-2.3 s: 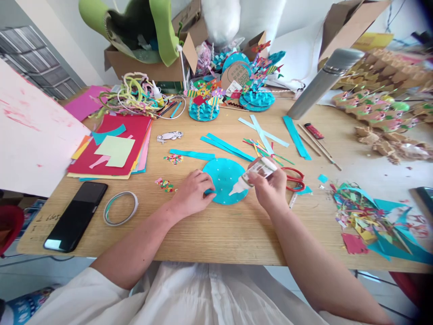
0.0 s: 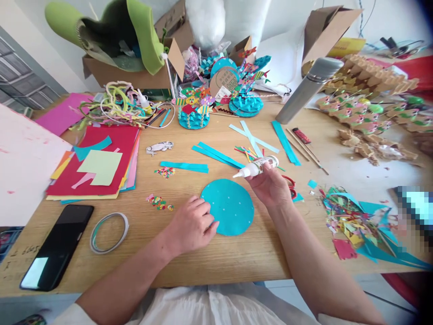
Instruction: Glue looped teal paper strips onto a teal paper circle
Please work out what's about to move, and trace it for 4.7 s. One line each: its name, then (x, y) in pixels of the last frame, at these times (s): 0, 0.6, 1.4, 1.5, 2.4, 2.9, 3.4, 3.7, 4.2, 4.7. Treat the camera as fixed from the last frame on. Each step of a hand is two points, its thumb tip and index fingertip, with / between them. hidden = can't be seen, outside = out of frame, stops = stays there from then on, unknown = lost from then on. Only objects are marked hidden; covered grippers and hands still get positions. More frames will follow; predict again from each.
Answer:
white glue bottle: (257, 167) (243, 151) (229, 132) stops
teal paper strip: (222, 155) (222, 155) (222, 155) (222, 155) (220, 183) (215, 184) (231, 186) (229, 190) (229, 196) (229, 196)
left hand: (217, 222)/(209, 227) (220, 228)/(209, 234) (222, 227)/(210, 231) (222, 227)/(210, 231) (207, 195)/(210, 193) (199, 179)/(197, 185) (203, 177)/(201, 182) (203, 181)/(200, 184) (205, 189)/(203, 192) (206, 190)/(202, 192)
right hand: (263, 163)/(262, 164) (245, 150)/(250, 149) (228, 141)/(231, 141) (227, 156)/(231, 156) (227, 187)/(232, 193) (218, 193)/(224, 195) (230, 186)/(237, 196) (228, 191)/(232, 197) (228, 200)/(241, 209) (228, 198)/(241, 208)

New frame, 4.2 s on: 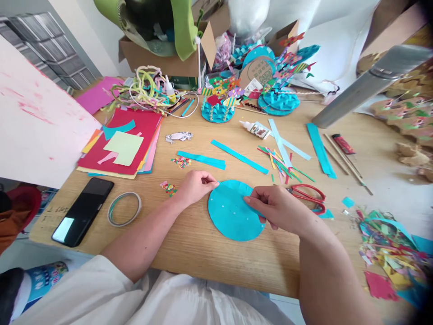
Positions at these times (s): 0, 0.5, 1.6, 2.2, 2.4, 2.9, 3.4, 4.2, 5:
left hand: (219, 184)/(216, 186) (220, 185)/(216, 186) (219, 186)/(217, 188) (218, 187)/(216, 186) (217, 188)/(215, 183) (216, 185)/(223, 177) (214, 192)/(224, 175) (210, 198)/(224, 174) (243, 208)/(264, 171)
right hand: (244, 200)/(257, 212) (244, 198)/(257, 211) (244, 199)/(255, 211) (242, 198)/(256, 211) (240, 194)/(255, 209) (243, 190)/(252, 205) (245, 187)/(248, 200) (244, 188)/(245, 198) (246, 194)/(247, 200)

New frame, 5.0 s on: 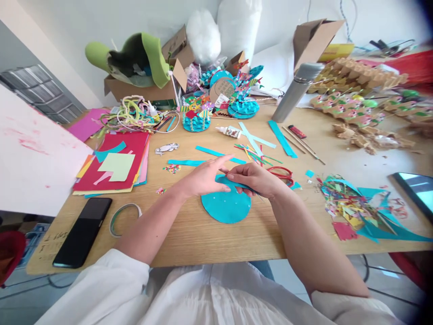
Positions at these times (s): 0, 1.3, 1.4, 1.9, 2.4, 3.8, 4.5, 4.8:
left hand: (228, 191)/(237, 159) (230, 183)/(233, 179) stops
right hand: (225, 177)/(230, 185) (248, 190)/(249, 188) (246, 190)/(249, 189) (245, 191)/(249, 189) (243, 192)/(249, 189) (245, 192)/(250, 190) (248, 191)/(249, 193) (251, 191)/(247, 194)

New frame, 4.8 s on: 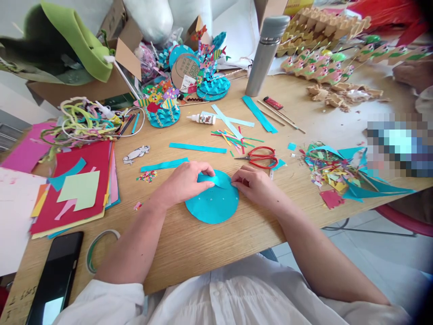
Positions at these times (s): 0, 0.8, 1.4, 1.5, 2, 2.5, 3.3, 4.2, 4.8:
left hand: (212, 183)/(215, 178) (213, 183)/(216, 175) (220, 183)/(225, 177) (219, 184)/(225, 176) (219, 180)/(226, 172) (226, 185)/(232, 175) (232, 184)/(232, 170) (181, 185)/(185, 187) (181, 190)/(185, 191)
right hand: (235, 183)/(233, 186) (237, 183)/(236, 187) (237, 182)/(233, 186) (240, 182)/(232, 182) (242, 195)/(231, 190) (242, 196)/(232, 190) (241, 196)/(233, 190) (245, 194)/(234, 177) (238, 183)/(223, 176)

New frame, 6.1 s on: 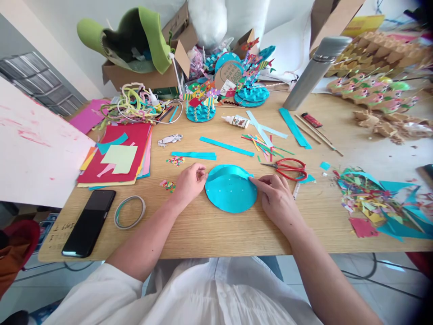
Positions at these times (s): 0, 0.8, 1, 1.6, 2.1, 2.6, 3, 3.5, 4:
teal paper strip: (231, 171) (230, 168) (228, 172) (227, 180) (228, 181) (229, 182) (228, 181) (228, 177) (228, 175)
left hand: (206, 175)/(206, 170) (208, 172)/(205, 166) (206, 172)/(202, 164) (207, 172)/(200, 163) (210, 172)/(204, 165) (211, 174)/(206, 166) (210, 175)/(203, 166) (207, 178)/(206, 168) (208, 179)/(214, 175)
right hand: (262, 188)/(245, 178) (266, 185)/(259, 172) (263, 184)/(257, 173) (260, 177)/(250, 176) (251, 180)/(250, 185) (251, 182)/(252, 187) (250, 182)/(252, 189) (249, 179)/(247, 182) (260, 179)/(258, 169)

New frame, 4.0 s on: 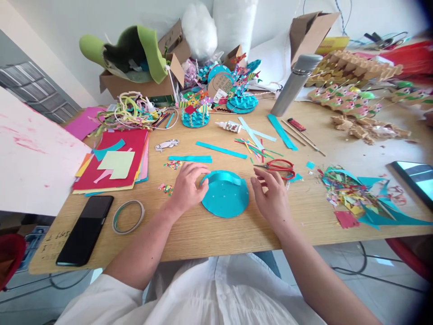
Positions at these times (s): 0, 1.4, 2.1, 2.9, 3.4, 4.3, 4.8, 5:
left hand: (206, 180)/(211, 176) (214, 190)/(222, 189) (214, 188)/(221, 183) (216, 188)/(221, 186) (215, 189)/(221, 186) (214, 184)/(217, 181) stops
right hand: (253, 178)/(252, 169) (235, 186)/(223, 179) (233, 192)/(224, 180) (232, 196)/(225, 180) stops

